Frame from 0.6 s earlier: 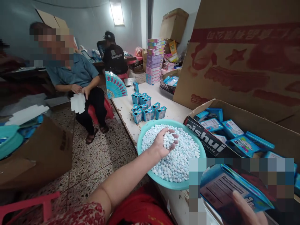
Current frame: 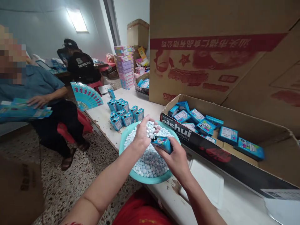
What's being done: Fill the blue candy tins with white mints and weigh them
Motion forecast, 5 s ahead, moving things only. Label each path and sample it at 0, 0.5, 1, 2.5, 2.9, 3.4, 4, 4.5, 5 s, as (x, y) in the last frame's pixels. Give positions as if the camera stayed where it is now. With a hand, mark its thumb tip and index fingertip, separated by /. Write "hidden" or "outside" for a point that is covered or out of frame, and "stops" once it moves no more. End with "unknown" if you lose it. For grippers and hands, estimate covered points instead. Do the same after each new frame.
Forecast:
blue candy tin: (162, 145) (161, 143) (162, 143) (178, 143) (165, 141) (159, 138) (160, 136) stops
handful of white mints: hidden hidden hidden hidden (149, 128) (153, 128) (157, 127) stops
left hand: (149, 114)/(151, 120) (156, 114)/(154, 119) (161, 116)/(156, 119) (162, 143)/(160, 142) (154, 117)/(151, 121) (159, 114)/(152, 119) (162, 115)/(156, 116) (165, 114)/(158, 115) (164, 115)/(160, 117)
right hand: (157, 146)/(161, 141) (157, 144)/(160, 141) (158, 143)/(162, 142) (176, 143)/(181, 138) (162, 143)/(166, 139) (155, 141)/(161, 139) (158, 139)/(161, 134) (158, 141)/(162, 136) (159, 142)/(163, 136)

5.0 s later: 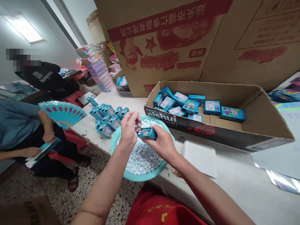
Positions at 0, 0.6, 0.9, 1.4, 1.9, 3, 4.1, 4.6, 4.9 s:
blue candy tin: (147, 134) (147, 135) (147, 135) (194, 144) (205, 151) stops
blue candy tin: (191, 107) (191, 107) (191, 107) (191, 107) (191, 107) outside (215, 169) (146, 139) (146, 138)
handful of white mints: hidden hidden hidden hidden hidden (132, 134) (134, 137) (133, 127) (134, 128)
left hand: (139, 112)/(137, 115) (138, 112)/(138, 115) (140, 114)/(138, 115) (138, 132)/(136, 129) (148, 137)/(144, 135) (131, 125)/(136, 126) (131, 127)/(133, 130) (129, 113)/(132, 118) (129, 113)/(132, 119)
right hand: (145, 139)/(146, 132) (145, 140)/(147, 133) (144, 139)/(146, 132) (189, 145)/(195, 139) (218, 127)/(226, 116) outside (207, 162)/(207, 150) (139, 140)/(146, 132) (138, 140)/(145, 132)

